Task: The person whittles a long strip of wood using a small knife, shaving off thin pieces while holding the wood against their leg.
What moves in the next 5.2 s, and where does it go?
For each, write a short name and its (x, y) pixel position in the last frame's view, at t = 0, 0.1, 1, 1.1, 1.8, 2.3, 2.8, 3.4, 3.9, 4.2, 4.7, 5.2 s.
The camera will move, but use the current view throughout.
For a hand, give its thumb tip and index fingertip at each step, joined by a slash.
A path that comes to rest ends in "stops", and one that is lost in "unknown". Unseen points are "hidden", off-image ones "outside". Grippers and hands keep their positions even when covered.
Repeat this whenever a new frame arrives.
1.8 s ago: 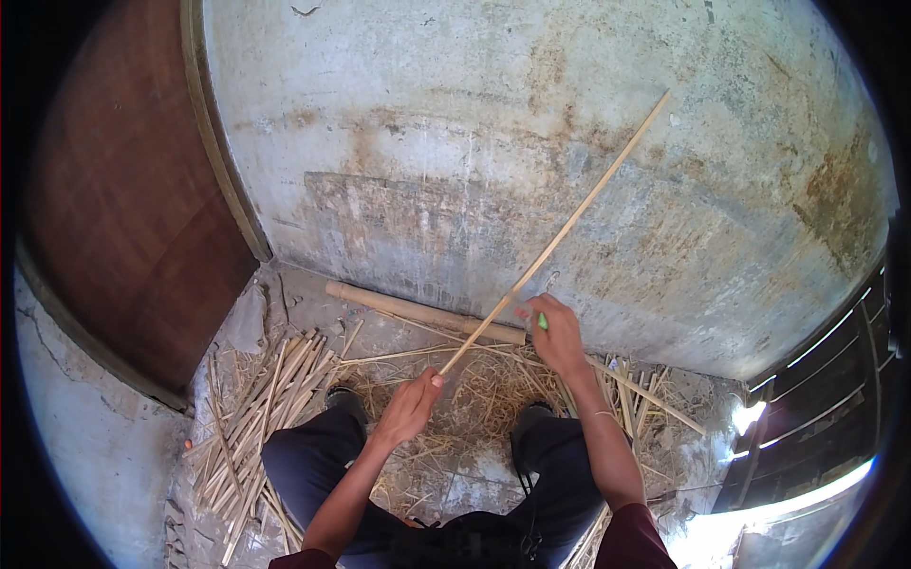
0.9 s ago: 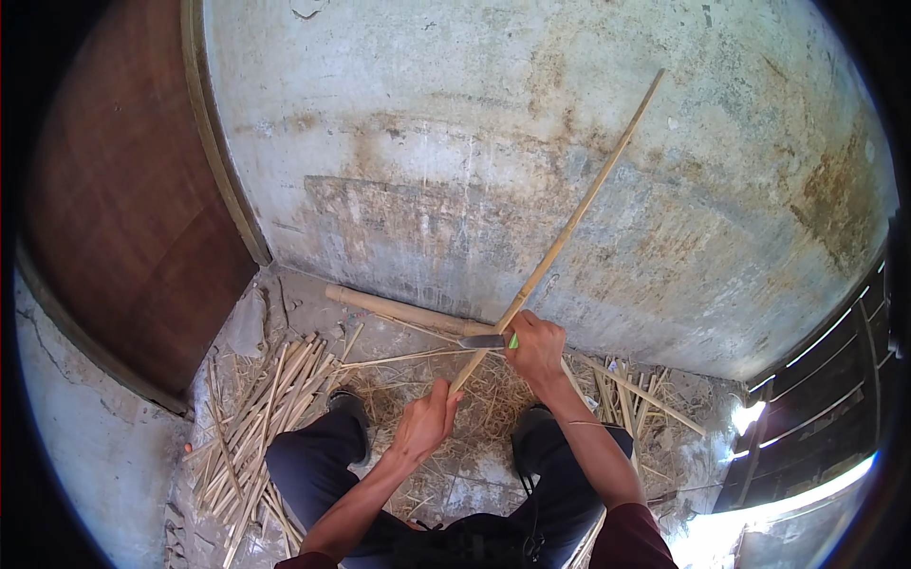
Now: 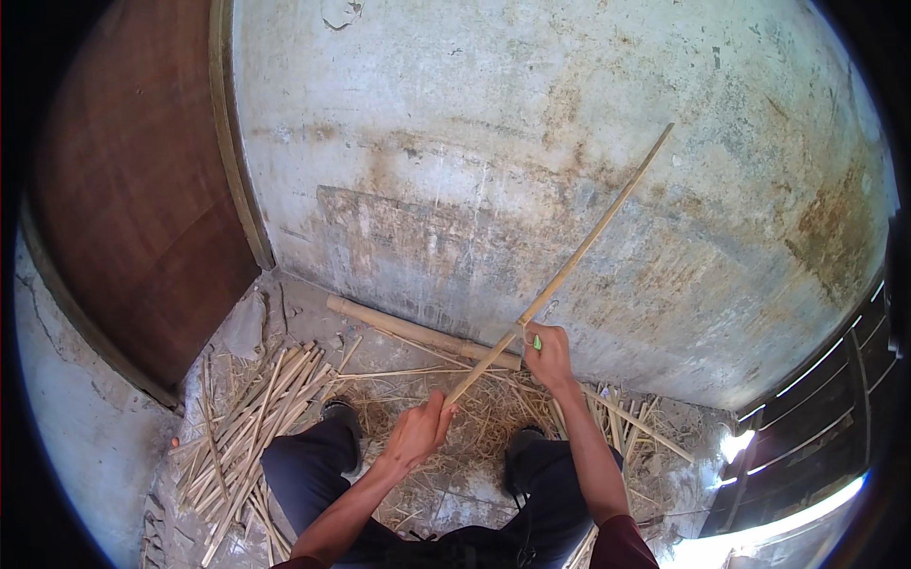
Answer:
long flat bamboo strip: (561, 277) (558, 277) (567, 280) (566, 279) (567, 276) (571, 288) (517, 279) (451, 278) (486, 304) (483, 297) (490, 308) (476, 306)
small knife with green handle: (534, 339) (532, 342) (535, 332) (537, 329) (610, 303) (608, 306) (513, 344) (502, 352) (492, 359) stops
left hand: (454, 407)/(440, 406) (452, 406)/(438, 405) (459, 412)/(444, 411) (456, 412)/(441, 410) (448, 414)/(435, 407) (448, 411)/(432, 407) (450, 402)/(445, 373) (422, 392)/(441, 383) (435, 390)/(457, 397) (431, 385)/(447, 389) (440, 390)/(444, 391) (436, 388)/(436, 389)
right hand: (531, 339)/(531, 338) (520, 348)/(519, 350) (546, 327)/(552, 323) (553, 320)/(556, 316) (598, 302)/(581, 293) (574, 303)/(563, 297) (484, 351)/(485, 347) (515, 351)/(504, 341) (511, 352)/(505, 349) stops

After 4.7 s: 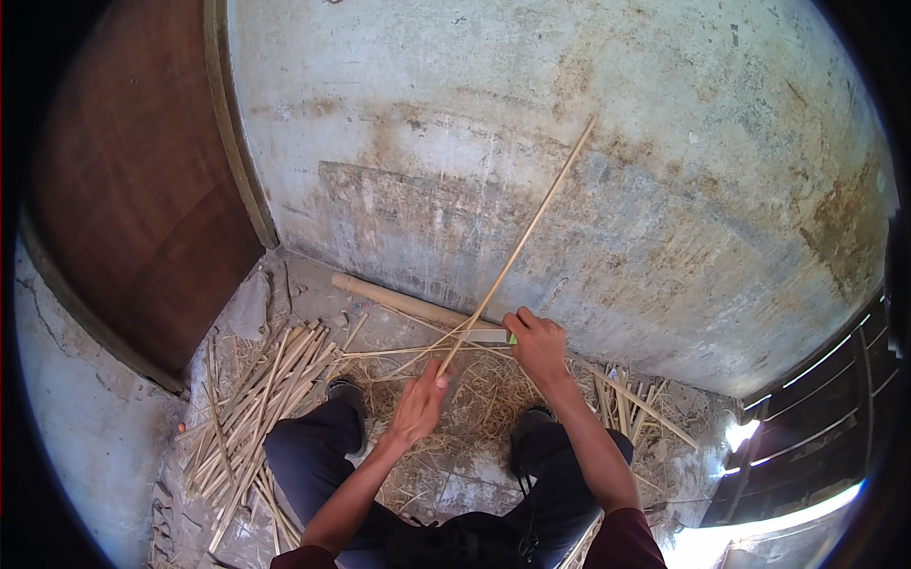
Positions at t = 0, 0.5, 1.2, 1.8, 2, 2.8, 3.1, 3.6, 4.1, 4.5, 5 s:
long flat bamboo strip: (497, 286) (482, 283) (502, 301) (516, 304) (522, 316) (511, 351) (498, 372) (489, 378) (485, 385) (477, 396) (461, 382)
small knife with green handle: (497, 336) (495, 342) (495, 334) (515, 320) (560, 294) (602, 291) (630, 294) (632, 302) (630, 303) (612, 319) (618, 358)
left hand: (444, 373)/(448, 373) (439, 370)/(440, 371) (458, 385)/(449, 382) (461, 389)/(451, 389) (462, 397)/(452, 395) (451, 412)/(442, 410) (443, 415)/(435, 410) (441, 414)/(431, 410) (440, 415)/(432, 411) (431, 427)/(422, 428) (418, 415)/(410, 419)
right hand: (519, 335)/(511, 328) (515, 338)/(508, 333) (516, 329)/(511, 325) (534, 316)/(535, 316) (567, 304)/(568, 299) (615, 298)/(612, 293) (634, 304)/(633, 300) (637, 311)/(634, 308) (637, 316)/(634, 313) (625, 327)/(621, 327) (612, 372)/(615, 370)

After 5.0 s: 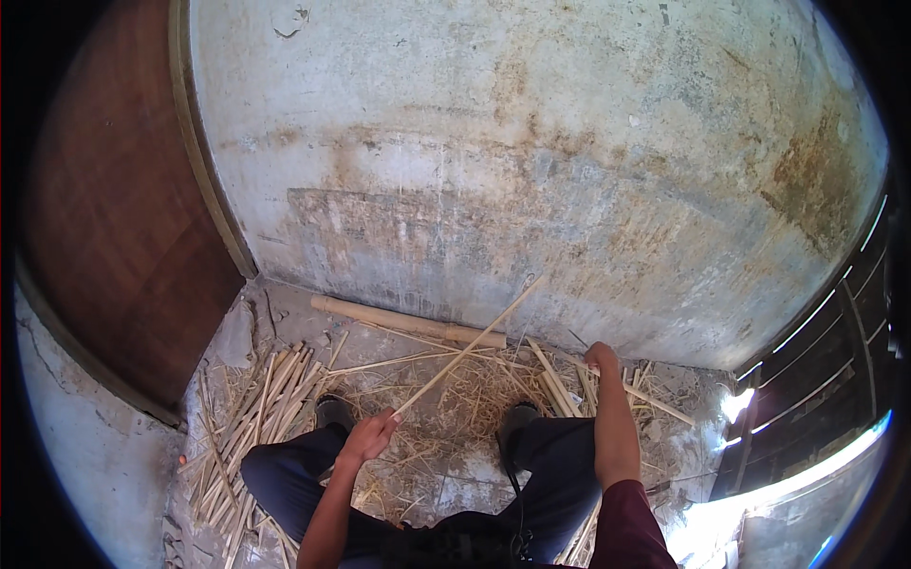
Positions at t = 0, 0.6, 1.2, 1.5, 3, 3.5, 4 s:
long flat bamboo strip: (430, 384) (450, 341) (486, 320) (504, 305) (451, 316) stops
small knife with green handle: (585, 346) (542, 289) (530, 286) (544, 279) (431, 371) (435, 366) (441, 355)
left hand: (393, 420)/(387, 425) (406, 388)/(406, 396) (430, 405)/(430, 400) (432, 419)/(425, 400) (418, 394)/(410, 417) (422, 392)/(414, 416) (425, 385)/(416, 410)
right hand: (581, 360)/(585, 358) (531, 297)/(523, 287) (500, 301)/(493, 298) (515, 289)/(509, 286) (451, 368)/(446, 361) (459, 363)/(453, 351) (462, 349)/(458, 339)

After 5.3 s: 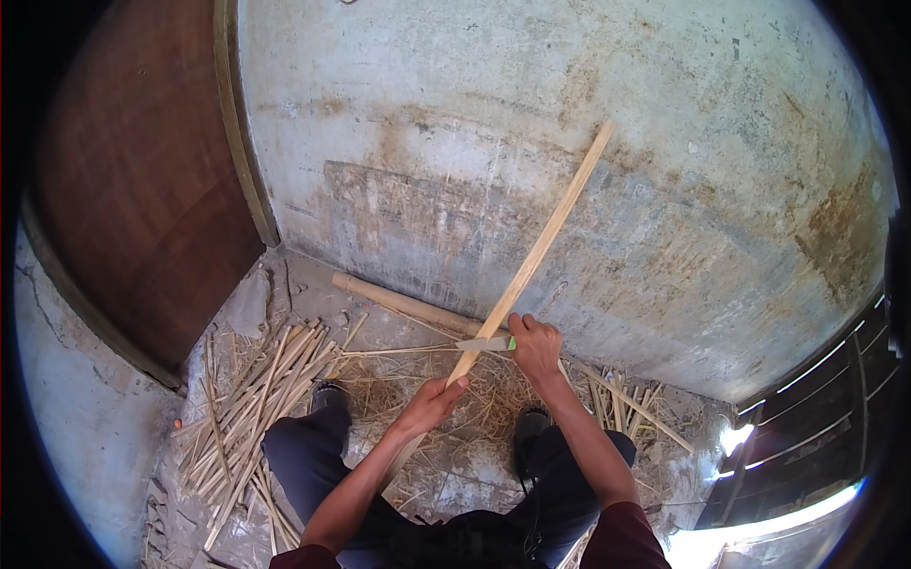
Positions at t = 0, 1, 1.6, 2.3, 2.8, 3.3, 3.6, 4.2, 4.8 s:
long flat bamboo strip: (503, 307) (502, 308) (500, 318) (501, 326) (498, 304) (499, 311) (495, 312) (495, 309) (513, 351)
small knife with green handle: (495, 344) (481, 352) (481, 350) (567, 306) (473, 363) (465, 372) (470, 365) (481, 351) (581, 293)
left hand: (465, 377)/(450, 404) (460, 384)/(446, 408) (464, 385)/(452, 405) (454, 396)/(441, 417) (449, 390)/(436, 413) (454, 391)/(444, 411) (454, 390)/(443, 410) (451, 387)/(438, 411) (459, 410)/(442, 430)
right hand: (515, 330)/(518, 328) (490, 362)/(490, 349) (493, 359)/(494, 349) (561, 319)/(561, 316) (489, 373)/(479, 356) (479, 379)/(475, 365) (481, 375)/(474, 359) (496, 359)/(486, 340) (570, 296)/(573, 309)

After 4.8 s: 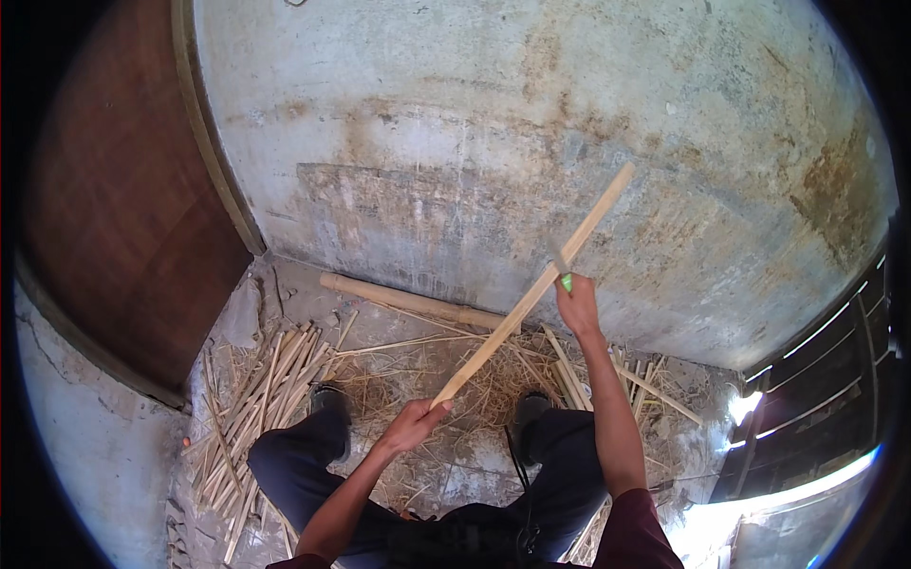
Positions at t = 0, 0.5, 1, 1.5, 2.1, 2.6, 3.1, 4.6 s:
long flat bamboo strip: (497, 339) (467, 292) (468, 299) (463, 291) (468, 290) (466, 290) (449, 297) (476, 297)
small knife with green handle: (564, 272) (444, 376) (445, 371) (446, 358) (456, 356) (456, 356) (571, 282) (448, 372)
left hand: (447, 404)/(432, 425) (443, 399)/(424, 408) (446, 399)/(426, 405) (444, 393)/(427, 399) (445, 393)/(424, 399) (441, 394)/(423, 401) (429, 399)/(404, 406) (439, 390)/(438, 400)
right hand: (553, 276)/(557, 289) (462, 382)/(456, 372) (461, 379)/(452, 363) (464, 367)/(454, 350) (475, 362)/(464, 344) (474, 361)/(464, 346) (568, 290)/(573, 297) (468, 373)/(460, 359)

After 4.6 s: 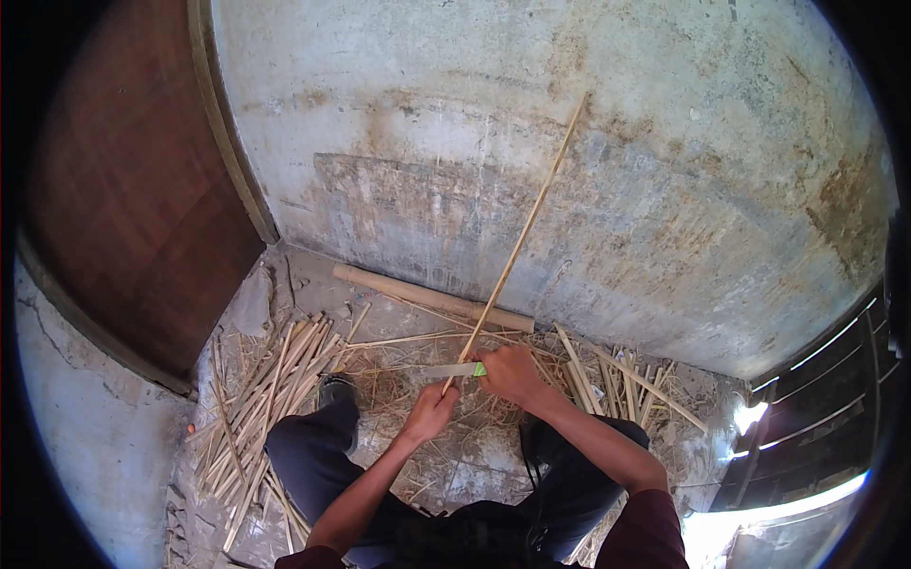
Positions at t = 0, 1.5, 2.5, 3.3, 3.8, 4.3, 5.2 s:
long flat bamboo strip: (494, 294) (504, 298) (510, 308) (495, 319) (503, 349) (505, 336) (465, 358)
small knife with green handle: (463, 370) (478, 355) (498, 342) (517, 312) (632, 265) (584, 280) (530, 305)
left hand: (454, 388)/(452, 397) (461, 384)/(452, 384) (461, 394)/(452, 393) (443, 405)/(434, 400) (432, 425)/(429, 419) (431, 421)/(422, 417) (441, 396)/(441, 385)
right hand: (483, 371)/(475, 357) (497, 362)/(489, 346) (516, 348)/(506, 330) (535, 321)/(524, 302) (623, 265)/(621, 278) (567, 272)/(557, 287) (514, 307)/(509, 321)

